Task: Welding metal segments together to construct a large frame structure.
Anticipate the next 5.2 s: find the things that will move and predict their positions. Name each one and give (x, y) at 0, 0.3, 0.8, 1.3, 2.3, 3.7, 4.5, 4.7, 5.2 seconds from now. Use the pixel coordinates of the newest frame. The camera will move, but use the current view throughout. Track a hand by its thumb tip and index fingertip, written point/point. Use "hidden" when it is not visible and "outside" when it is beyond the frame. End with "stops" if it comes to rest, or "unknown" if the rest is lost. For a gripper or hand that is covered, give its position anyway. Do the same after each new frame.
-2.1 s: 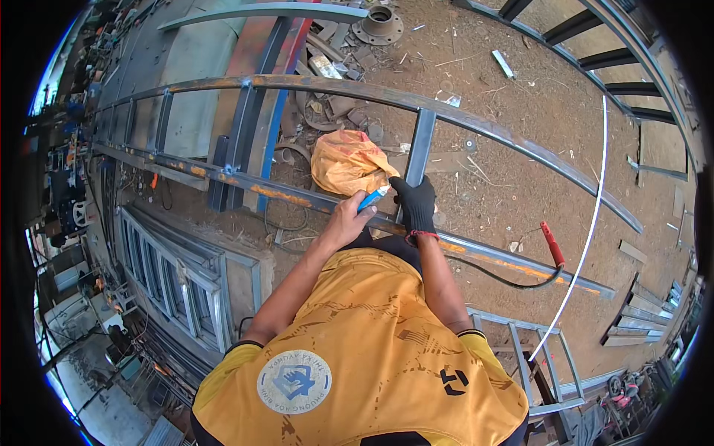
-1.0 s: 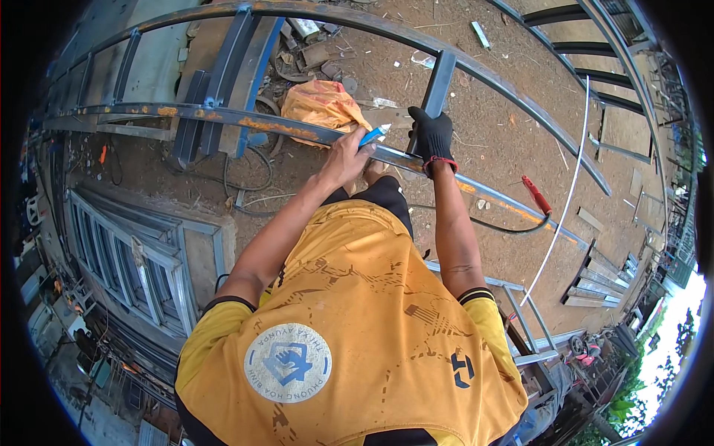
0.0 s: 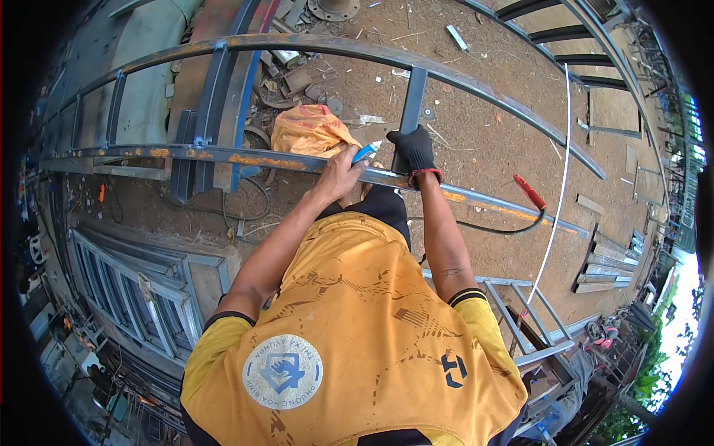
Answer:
short grey steel tube: (409, 118) (407, 123) (402, 131) (398, 131) (407, 128) (400, 121) (402, 128) (402, 127) (411, 125)
blue marker with white tip: (365, 152) (361, 150) (361, 156) (393, 142) (400, 155) (407, 160) (351, 118) (298, 118) (191, 123)
left hand: (365, 162)/(358, 157) (362, 162)/(355, 156) (360, 171)/(352, 172) (388, 157)/(378, 156) (396, 167)/(385, 163) (400, 171)/(389, 165) (357, 126)/(344, 136) (304, 123)/(305, 133) (200, 130)/(195, 133)
right hand: (391, 137)/(404, 137) (399, 92)/(409, 92) (406, 78)/(400, 77) (401, 77)/(394, 76) (398, 78)/(402, 83) (410, 75)/(395, 77) (416, 67)/(400, 73) (415, 68)/(399, 74) (423, 68)/(407, 75)

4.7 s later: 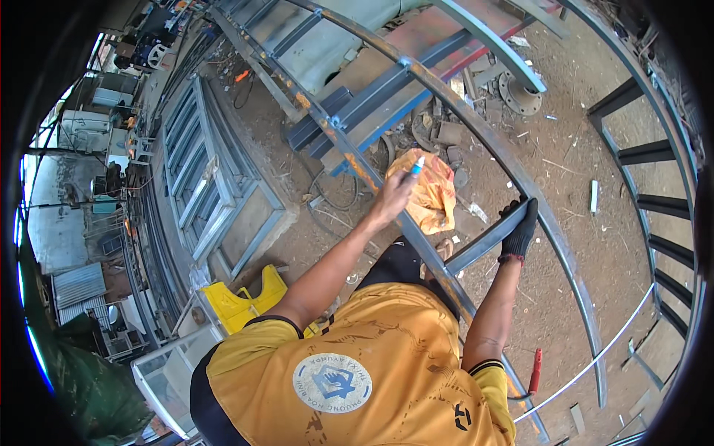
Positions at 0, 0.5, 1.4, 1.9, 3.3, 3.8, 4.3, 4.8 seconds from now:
blue marker with white tip: (415, 169) (341, 100) (373, 78) hidden hidden hidden hidden hidden
left hand: (418, 176)/(414, 183) (345, 111)/(340, 109) (452, 179)/(452, 185) (477, 181)/(476, 186) (479, 206)/(479, 212) (478, 217)/(479, 223) (472, 207)/(472, 211) (476, 233)/(473, 234)

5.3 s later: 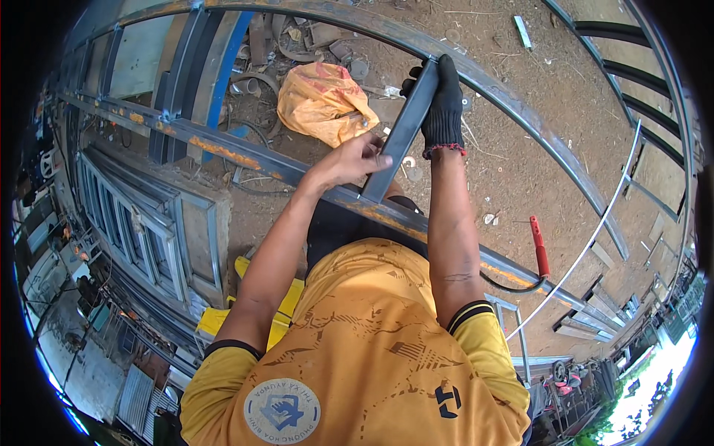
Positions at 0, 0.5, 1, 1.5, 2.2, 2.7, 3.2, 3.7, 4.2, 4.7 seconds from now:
left hand: (389, 158)/(381, 146) (385, 87)/(386, 87) (370, 104)/(371, 106) (360, 194)/(370, 165) (366, 191)/(373, 165) (365, 193)/(373, 166) (365, 195)/(369, 168) (365, 194)/(365, 172) (367, 196)/(367, 174) (368, 197)/(371, 170)
right hand: (443, 60)/(421, 67) (444, 61)/(423, 70) (439, 61)/(418, 68) (395, 166)/(394, 158) (378, 199)/(381, 184) (378, 200)/(383, 185) (446, 91)/(431, 86) (438, 57)/(420, 64) (437, 56)/(422, 64) (448, 56)/(424, 60)

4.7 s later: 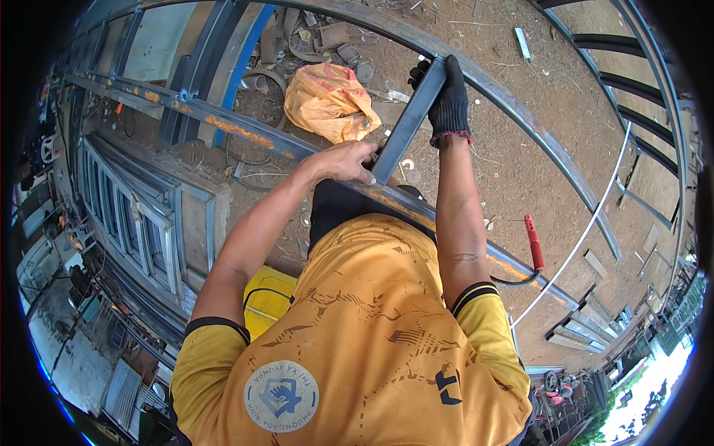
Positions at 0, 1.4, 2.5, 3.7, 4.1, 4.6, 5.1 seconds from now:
red welding electrode holder: (533, 242) (533, 242) (533, 242) (534, 218) (505, 201) (471, 124) (469, 111)
left hand: (372, 184)/(375, 160) (377, 153)/(379, 158) (359, 162)/(374, 163) (367, 178)/(374, 164) stops
right hand: (450, 58)/(428, 61) (443, 54)/(426, 59) (515, 175)/(512, 170) (516, 246)/(527, 246) (480, 239)/(485, 229) (452, 164)/(451, 165) (456, 149)/(455, 153)

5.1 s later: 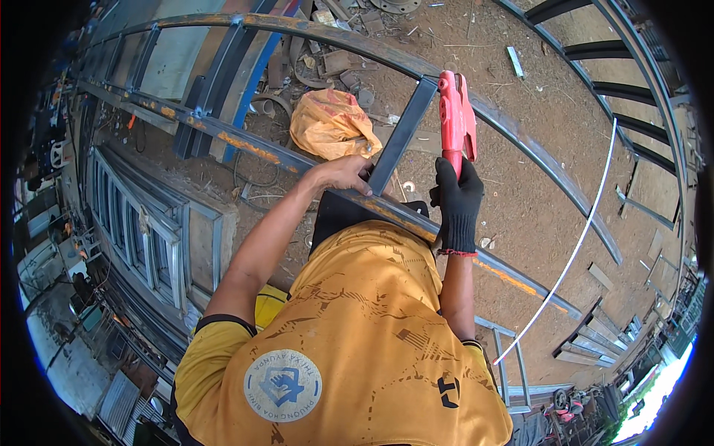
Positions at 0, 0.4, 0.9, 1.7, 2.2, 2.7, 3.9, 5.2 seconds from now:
red welding electrode holder: (455, 126) (461, 128) (455, 127) (452, 128) (454, 128) (454, 129) (471, 136) (475, 191)
right hand: (444, 160)/(444, 166) (448, 164)/(448, 166) (443, 164)/(446, 164) (440, 165)/(446, 163) (441, 164)/(445, 163) (441, 164)/(445, 164) (458, 172)/(458, 173) (452, 219)/(454, 216)

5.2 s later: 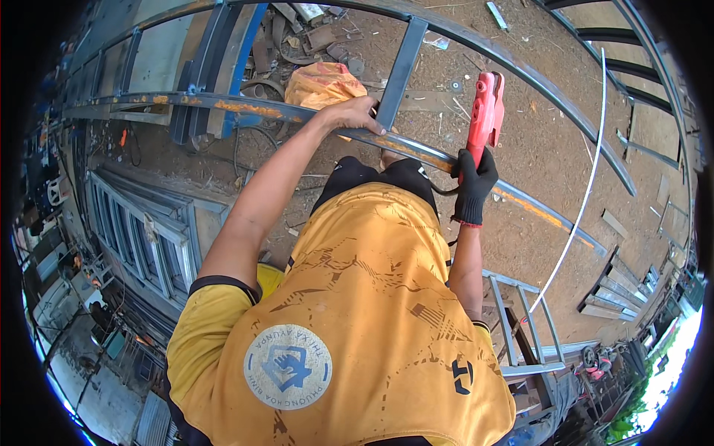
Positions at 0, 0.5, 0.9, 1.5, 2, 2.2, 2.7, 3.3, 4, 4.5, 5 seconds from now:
red welding electrode holder: (484, 117) (497, 119) (492, 116) (432, 142) (428, 145) (427, 139) (427, 136) (424, 135) (444, 135) (443, 143) (451, 134)
left hand: (380, 133)/(384, 118) (394, 117)/(389, 111) (388, 122)/(383, 110) (328, 184)/(323, 175) (348, 191)/(344, 180) (330, 166)/(325, 148) (349, 161)/(344, 140) (370, 149)/(367, 128) (310, 192)/(305, 175) (338, 180)/(332, 160) (349, 175)/(342, 157)
right hand: (465, 151)/(467, 149) (477, 142)/(473, 146) (474, 143)/(472, 145) (446, 180)/(449, 159) (438, 177)/(450, 160) (438, 173)/(451, 158) (438, 171)/(452, 157) (435, 169)/(451, 155) (451, 171)/(463, 161) (453, 175)/(466, 167) (458, 168)/(466, 165)

